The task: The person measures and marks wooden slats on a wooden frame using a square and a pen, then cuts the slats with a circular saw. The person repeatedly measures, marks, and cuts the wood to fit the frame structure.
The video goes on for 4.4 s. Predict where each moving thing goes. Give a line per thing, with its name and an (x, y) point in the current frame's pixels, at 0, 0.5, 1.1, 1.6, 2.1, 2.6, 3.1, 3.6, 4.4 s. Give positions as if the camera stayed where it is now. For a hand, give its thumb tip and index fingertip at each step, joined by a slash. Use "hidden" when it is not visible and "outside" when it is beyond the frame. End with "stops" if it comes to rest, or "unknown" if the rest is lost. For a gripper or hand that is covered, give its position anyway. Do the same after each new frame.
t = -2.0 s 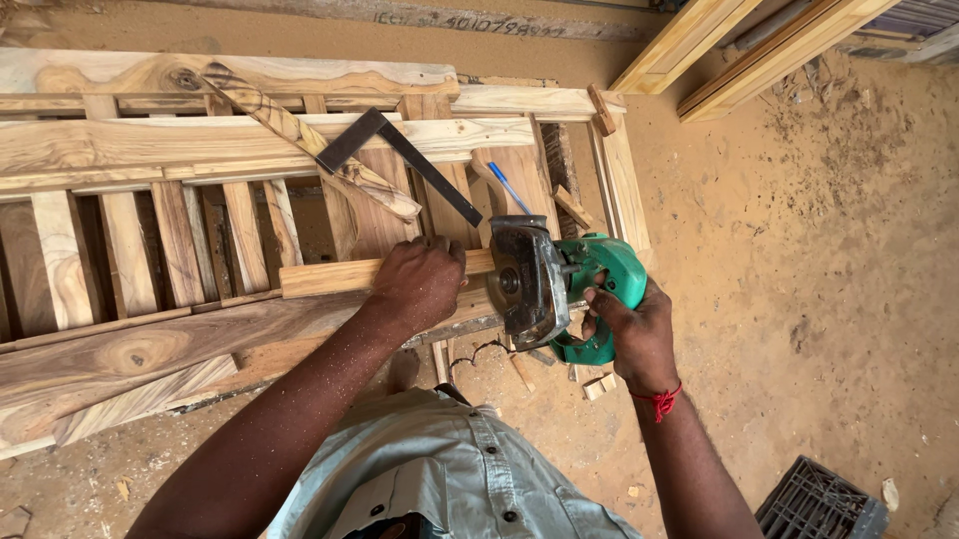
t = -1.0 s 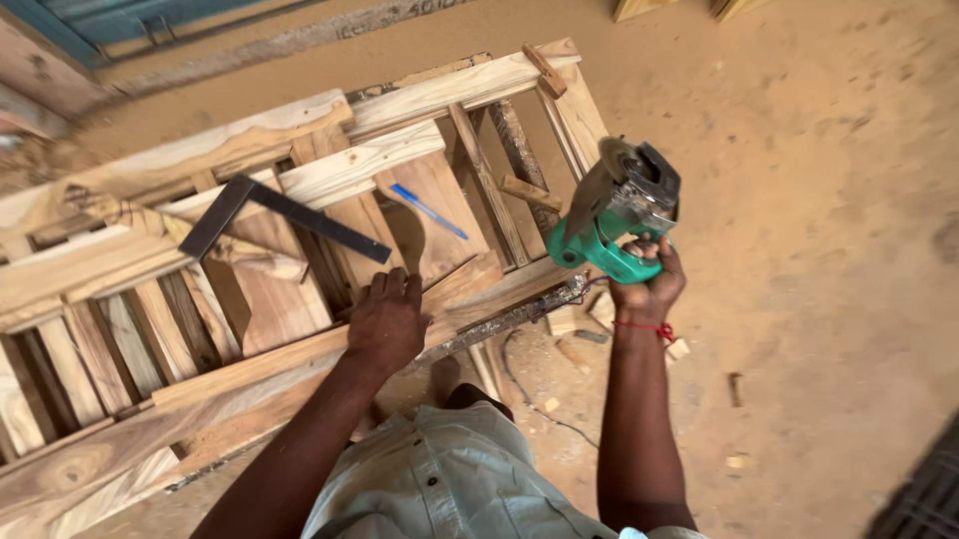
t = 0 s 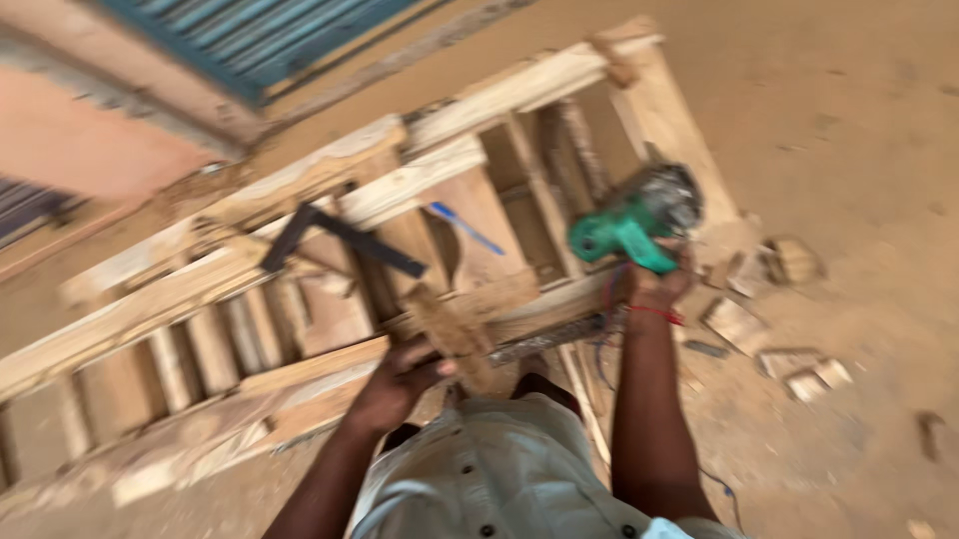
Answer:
green circular saw: (638, 219) (630, 226) (621, 230) (660, 231) stops
short wooden slat: (450, 338) (411, 360) (402, 354) (353, 355) (276, 357) (222, 356) (260, 335) (262, 334) (263, 328)
longer wooden slat: (322, 362) (322, 362) (322, 362) (322, 362) (321, 372) (309, 371) (321, 351) (314, 354) (317, 331)
left hand: (456, 364)/(465, 349) (418, 389)/(427, 368) (412, 385)/(424, 362) (362, 384)/(373, 364) (284, 377)/(270, 353) (216, 352)/(235, 341) (251, 330)/(266, 330) (251, 327)/(262, 324) (261, 322)/(267, 333)
right hand: (693, 240)/(680, 238) (679, 247)/(660, 236) (679, 255)/(652, 252) (549, 342)/(545, 339) (366, 374)/(356, 350) (343, 374)/(317, 352) (349, 373)/(338, 333) (344, 377)/(334, 337) (350, 356)/(349, 312)

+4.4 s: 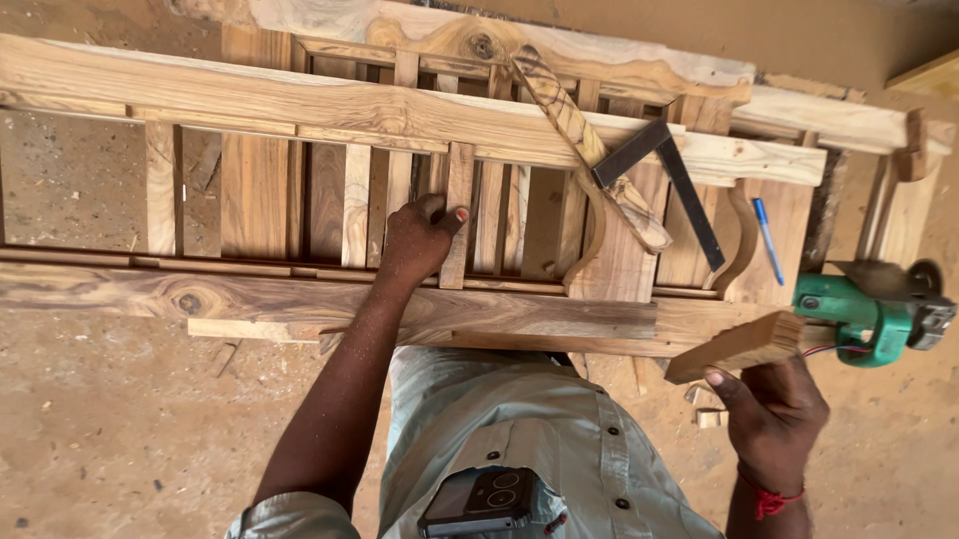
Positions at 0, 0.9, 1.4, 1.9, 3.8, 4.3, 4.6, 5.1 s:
short wooden slat: (457, 216) (270, 180) (117, 185) (125, 189) (144, 184) (149, 186) (153, 199) (112, 208)
longer wooden slat: (734, 347) (719, 320) (715, 309) (703, 307) hidden hidden hidden (669, 311)
left hand: (465, 210)/(449, 220) (322, 209)/(306, 220) (175, 205)/(159, 211) (184, 212)/(168, 218) (186, 213)/(169, 222) (184, 216)/(176, 221) (198, 213)/(173, 214) (414, 311)/(411, 260)
right hand: (712, 370)/(743, 327) (715, 340)/(727, 313) (707, 328)/(726, 299) (698, 329)/(711, 289) unknown

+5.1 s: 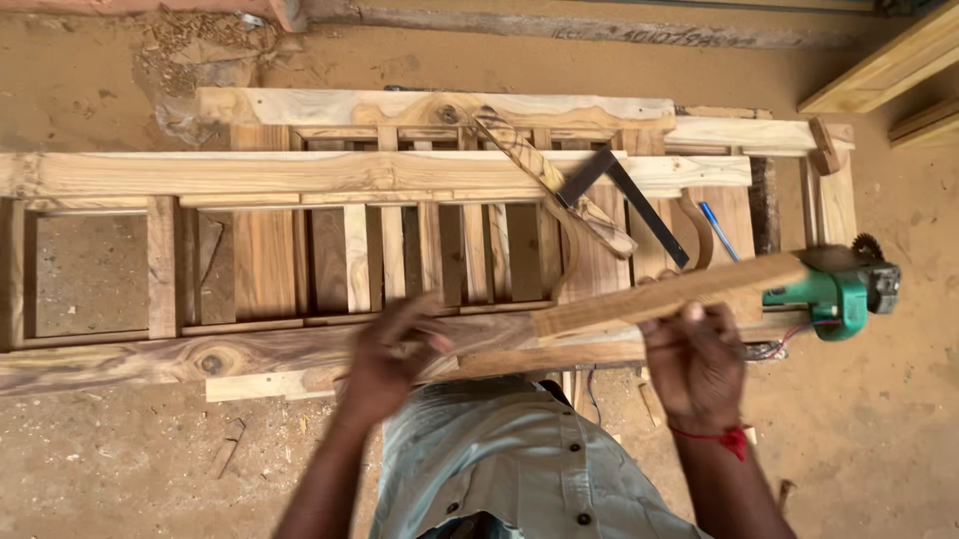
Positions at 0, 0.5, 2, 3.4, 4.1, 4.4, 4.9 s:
longer wooden slat: (668, 295) (625, 316) (588, 328) (533, 345) (512, 333) (467, 326) (358, 283)
left hand: (441, 333)/(434, 286) (531, 353)/(536, 311) (489, 345)/(490, 308) (450, 302)/(447, 264) (430, 278)/(433, 251) (424, 255)/(413, 225) (354, 361)/(320, 332)
right hand: (687, 318)/(698, 293) (653, 323)/(665, 295) (606, 348)/(614, 298) (591, 411)/(654, 364) (553, 413)/(572, 364) (510, 381)/(506, 337) (375, 301)/(374, 291)

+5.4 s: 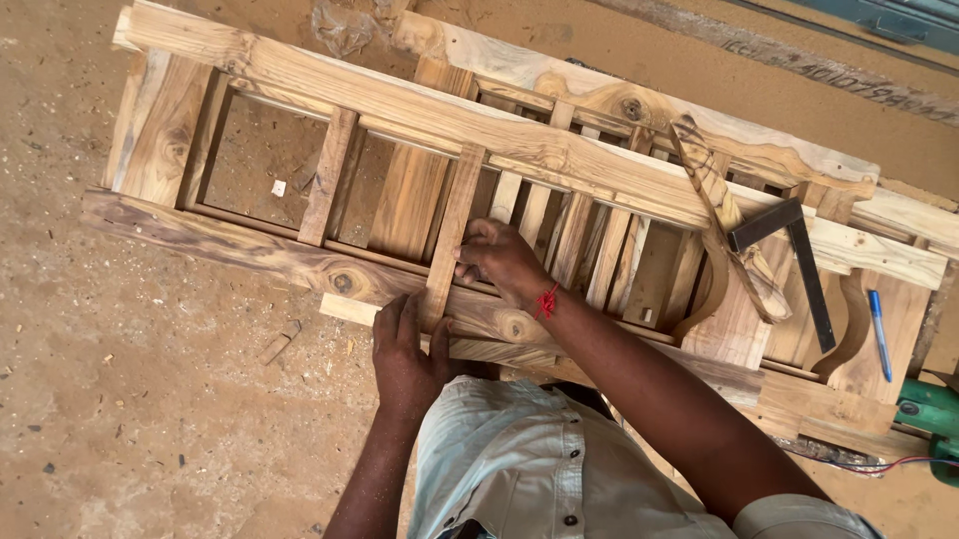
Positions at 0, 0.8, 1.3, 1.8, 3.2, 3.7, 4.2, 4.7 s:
blue pen: (881, 335) (881, 335) (881, 335) (843, 325) (528, 292) (522, 296) stops
longer wooden slat: (451, 237) (454, 243) (463, 249) (470, 236) stops
left hand: (447, 322)/(419, 291) (455, 335)/(430, 313) (456, 334)/(428, 303) (467, 323)/(444, 294) stops
right hand: (458, 250)/(461, 236) (497, 275)/(495, 254) (905, 297)/(918, 291) (847, 305)/(854, 304) (488, 295)/(487, 285) stops

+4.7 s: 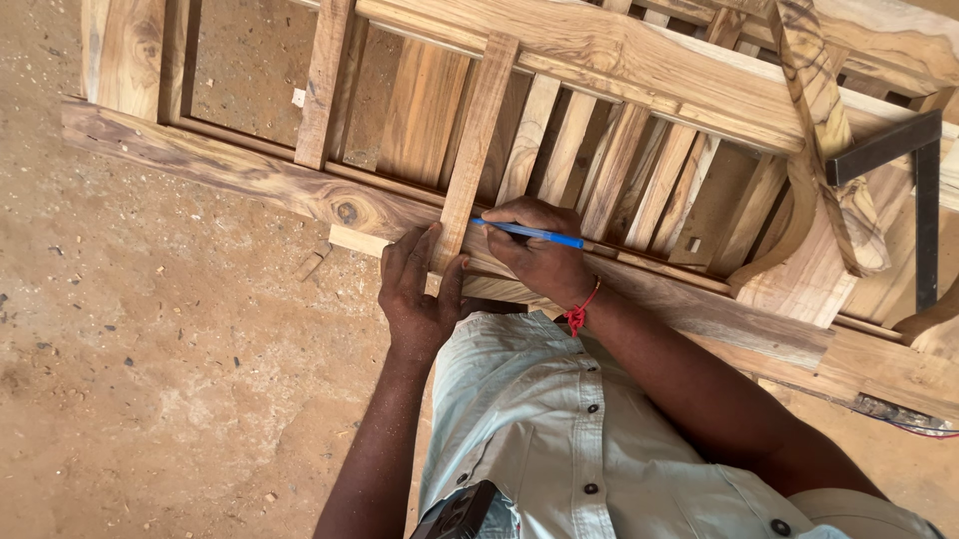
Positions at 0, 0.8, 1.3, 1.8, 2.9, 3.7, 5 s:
blue pen: (527, 232) (637, 298) (862, 364) (869, 233) (884, 421) (886, 384) (900, 481)
metal try square: (923, 169) (923, 169) (923, 169) (884, 166) (794, 347) (795, 344) (949, 161)
longer wooden slat: (474, 151) (566, 190) (783, 322) (864, 371) (848, 353) (850, 349) (855, 348)
left hand: (464, 258)/(437, 224) (581, 315)/(581, 274) (709, 326)/(737, 289) (757, 336)/(784, 305) (789, 317)/(815, 288) (785, 313)/(817, 285) (936, 125)/(955, 89)
right hand: (490, 227)/(489, 216) (586, 309)/(596, 257) (833, 347)/(859, 337) (870, 232)/(896, 208) (877, 392)/(871, 376) (862, 365)/(892, 348) (890, 462)/(884, 442)

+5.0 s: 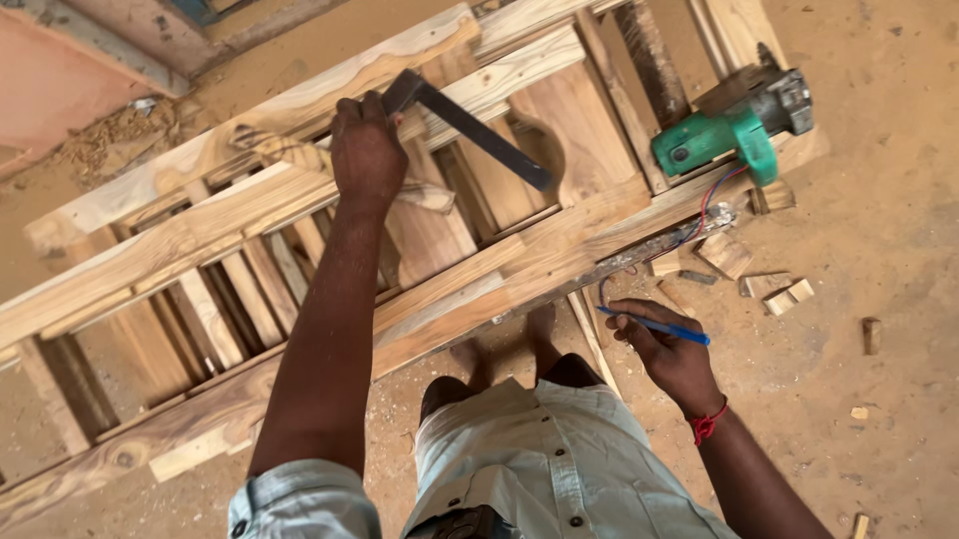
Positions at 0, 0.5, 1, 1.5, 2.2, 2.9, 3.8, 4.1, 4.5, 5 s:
green circular saw: (734, 132) (734, 132) (734, 132) (734, 132) (727, 155) (610, 308) (576, 298) (578, 295) stops
blue pen: (655, 325) (650, 249) (599, 248) (451, 303) (394, 332) (423, 296) (444, 282) stops
metal try square: (450, 117) (430, 136) stops
longer wooden slat: (439, 284) (439, 284) (435, 292) (430, 293) (448, 299) (457, 277) (468, 275) stops
left hand: (394, 120)/(377, 101) (393, 141)/(362, 111) (434, 311)/(424, 278) (475, 305)/(468, 281) (426, 326)/(414, 296) (457, 302)/(443, 282) (461, 295)/(456, 279) stops
right hand: (621, 320)/(612, 306) (628, 277)/(635, 285) (597, 286)/(591, 262) (509, 344)/(508, 324) (771, 172)/(763, 161) (645, 319)/(642, 297) (595, 306)/(600, 290) (594, 303)/(601, 287) stops

